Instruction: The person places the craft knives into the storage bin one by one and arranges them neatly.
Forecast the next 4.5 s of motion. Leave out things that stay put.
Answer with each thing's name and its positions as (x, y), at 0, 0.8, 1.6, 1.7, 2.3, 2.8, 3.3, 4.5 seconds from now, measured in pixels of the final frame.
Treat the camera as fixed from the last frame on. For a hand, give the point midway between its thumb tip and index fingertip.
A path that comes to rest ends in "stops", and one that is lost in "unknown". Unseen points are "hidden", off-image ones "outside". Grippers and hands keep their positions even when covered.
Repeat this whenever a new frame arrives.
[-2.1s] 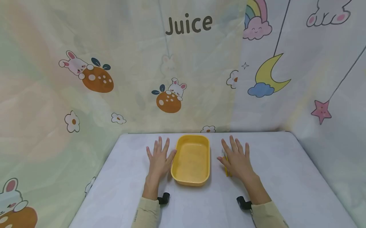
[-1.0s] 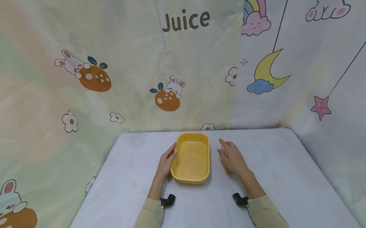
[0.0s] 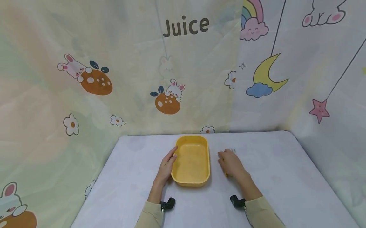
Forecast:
yellow craft knife: (223, 165) hidden (218, 160) (218, 158) (210, 153) (203, 154) (194, 155) (183, 160)
right hand: (220, 158) (218, 159) (216, 150) (215, 149) (210, 145) (203, 146) (193, 147) (182, 153)

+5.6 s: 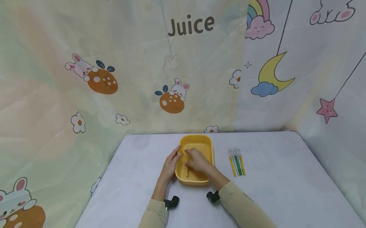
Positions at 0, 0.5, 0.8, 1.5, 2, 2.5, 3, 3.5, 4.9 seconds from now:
right hand: (186, 159) (185, 161) (185, 162) (185, 162) (187, 157) (194, 147) (201, 143) (210, 141) (223, 144)

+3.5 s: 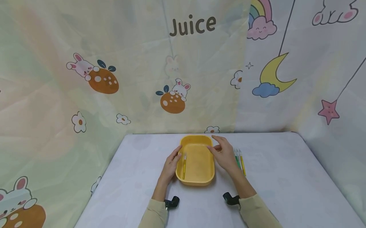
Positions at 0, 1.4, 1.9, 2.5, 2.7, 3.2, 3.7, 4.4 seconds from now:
yellow craft knife: (234, 167) (234, 167) (234, 167) (234, 167) (234, 167) (230, 169) (226, 168) (225, 169)
right hand: (211, 141) (224, 144) (225, 146) (228, 152) (228, 153) (226, 157) (223, 158) (222, 158)

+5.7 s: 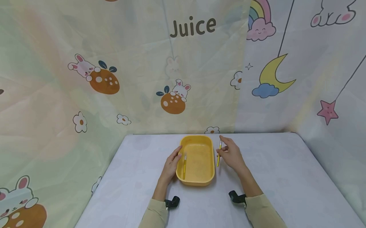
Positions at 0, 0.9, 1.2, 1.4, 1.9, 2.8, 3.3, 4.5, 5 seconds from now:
yellow craft knife: (220, 153) (208, 149) (202, 151) (200, 152) (197, 153) (191, 155) (190, 157) (189, 164) (188, 166)
right hand: (220, 143) (208, 140) (203, 143) (200, 143) (197, 145) (191, 146) (189, 149) (189, 156) (187, 159)

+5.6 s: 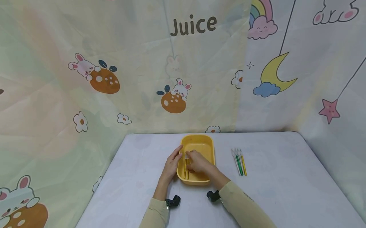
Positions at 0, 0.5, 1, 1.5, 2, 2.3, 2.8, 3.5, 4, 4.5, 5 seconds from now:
right hand: (187, 161) (187, 162) (188, 151) (191, 148) (197, 145) (202, 141) (211, 139) (220, 139) (228, 139) (231, 141) (233, 146)

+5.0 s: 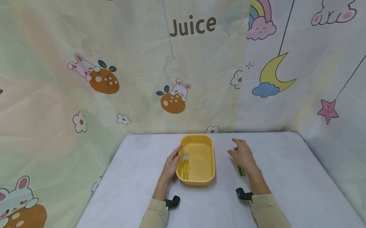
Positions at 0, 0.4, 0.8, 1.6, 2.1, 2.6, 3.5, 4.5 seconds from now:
silver craft knife: (236, 167) (236, 167) (236, 167) (236, 167) (232, 165) (229, 165) (227, 164) (224, 155)
right hand: (232, 146) (234, 148) (233, 152) (233, 154) (229, 158) (226, 159) (225, 156) (224, 146)

